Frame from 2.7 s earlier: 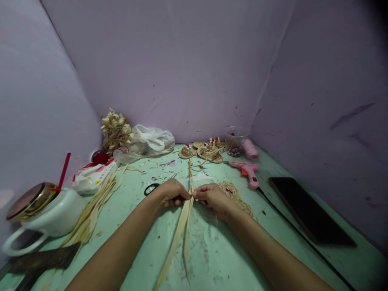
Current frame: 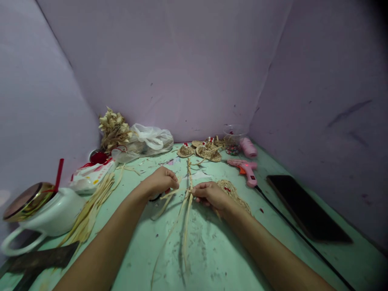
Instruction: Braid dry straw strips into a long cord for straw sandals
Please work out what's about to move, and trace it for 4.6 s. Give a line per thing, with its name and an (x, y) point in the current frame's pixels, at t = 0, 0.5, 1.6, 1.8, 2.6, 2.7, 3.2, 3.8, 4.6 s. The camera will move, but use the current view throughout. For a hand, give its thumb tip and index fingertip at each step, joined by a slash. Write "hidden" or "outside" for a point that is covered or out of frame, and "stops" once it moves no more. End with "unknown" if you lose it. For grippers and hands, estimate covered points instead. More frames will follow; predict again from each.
dry straw strip: (164, 205) (149, 219) (161, 194) stops
left hand: (182, 187)/(177, 188) (156, 180)/(158, 181) (185, 196)/(182, 199) (184, 196)/(182, 197) (201, 196)/(192, 195) (201, 195)/(192, 195) (195, 197)/(187, 196) (192, 196)/(188, 197) (190, 199)/(188, 199)
right hand: (192, 193)/(192, 195) (191, 194)/(191, 197) (189, 194)/(188, 196) (189, 194)/(188, 196) (192, 194)/(189, 196) (194, 195)/(190, 196) (194, 195)/(189, 196) (196, 196)/(196, 199) (192, 205)/(191, 209)

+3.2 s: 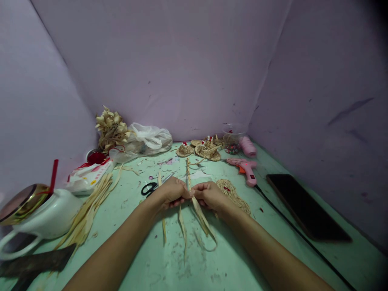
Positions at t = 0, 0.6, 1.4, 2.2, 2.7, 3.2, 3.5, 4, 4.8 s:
left hand: (194, 198)/(186, 196) (191, 196)/(187, 198) (189, 199)/(187, 199) (189, 201)/(187, 200) (191, 204)/(189, 204) (189, 202)/(190, 202) (187, 203)/(188, 203) (187, 203)/(187, 207) (188, 197)/(190, 197)
right hand: (193, 195)/(188, 196) (195, 196)/(195, 199) (191, 205)/(190, 209) (192, 203)/(193, 205) (194, 208)/(196, 209) (191, 201)/(192, 203) (191, 200)/(191, 202) (191, 199)/(192, 200) (193, 200)/(194, 199)

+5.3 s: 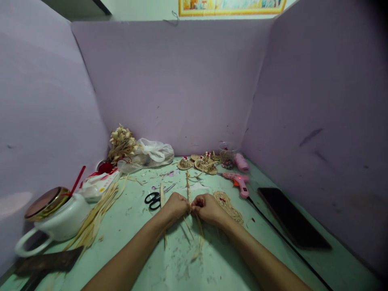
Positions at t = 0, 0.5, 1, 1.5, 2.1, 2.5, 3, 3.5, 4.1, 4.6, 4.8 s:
dry straw strip: (162, 204) (162, 204) (162, 204) (162, 204) (154, 218) (156, 228) (158, 247) (160, 255) hidden hidden hidden
left hand: (189, 211)/(189, 211) (189, 211)/(185, 211) (189, 209)/(187, 209) (185, 212)/(187, 213) (164, 192)/(162, 196) (161, 190)/(160, 192) (183, 213)/(182, 216) (186, 211)/(182, 215) (188, 211)/(186, 214) stops

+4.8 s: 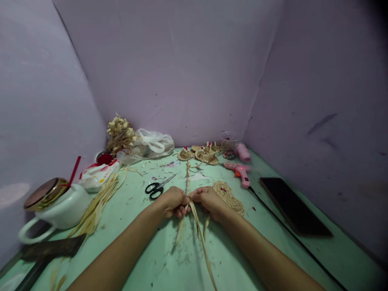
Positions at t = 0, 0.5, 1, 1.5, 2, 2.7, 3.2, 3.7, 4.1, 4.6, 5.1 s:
left hand: (188, 202)/(189, 202) (189, 202)/(188, 205) (190, 202)/(191, 204) (188, 201)/(185, 201) (185, 201)/(185, 201) (186, 200)/(184, 201) (187, 202)/(184, 203) (186, 202)/(183, 202) (184, 201)/(183, 201) (181, 204)/(181, 207) unknown
right hand: (192, 200)/(190, 202) (190, 200)/(191, 203) (194, 201)/(194, 204) (196, 199)/(195, 202) (191, 206)/(188, 209) (188, 201)/(187, 202) (203, 231)/(210, 228) (208, 228)/(213, 227) (186, 199)/(183, 199) (188, 202)/(189, 204) (192, 203)/(191, 202)

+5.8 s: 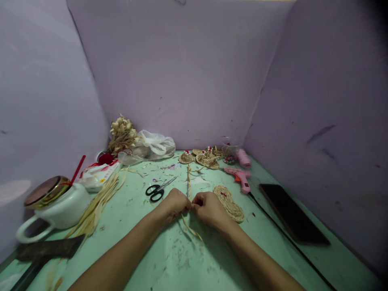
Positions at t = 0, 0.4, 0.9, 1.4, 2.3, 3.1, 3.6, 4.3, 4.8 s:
left hand: (189, 208)/(187, 207) (189, 207)/(185, 207) (187, 207)/(186, 208) (189, 215)/(189, 216) (188, 211)/(188, 213) (189, 208)/(186, 210) (185, 213)/(184, 215) (188, 206)/(189, 210) (189, 213)/(187, 214)
right hand: (193, 206)/(192, 208) (193, 212)/(191, 217) (190, 205)/(190, 209) (193, 209)/(192, 209) (191, 210)/(192, 211) (195, 200)/(197, 205) (192, 211)/(195, 213) stops

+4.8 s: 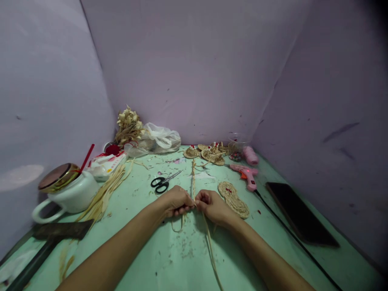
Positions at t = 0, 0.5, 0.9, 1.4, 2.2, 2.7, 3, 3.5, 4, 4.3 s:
dry straw strip: hidden hidden hidden hidden hidden (94, 202) (146, 205) (170, 187) (186, 207) (166, 235)
left hand: (193, 206)/(191, 206) (193, 206)/(191, 207) (193, 204)/(191, 204) (186, 209)/(186, 211) (121, 169)/(121, 167) (129, 176)/(129, 175) (146, 196)/(147, 198) (164, 190)/(165, 191) (180, 206)/(183, 209) (182, 209)/(183, 213)
right hand: (196, 204)/(197, 205) (195, 212)/(193, 214) (197, 198)/(197, 205) (194, 206)/(195, 208) (193, 206)/(196, 210) (194, 206)/(195, 209) stops

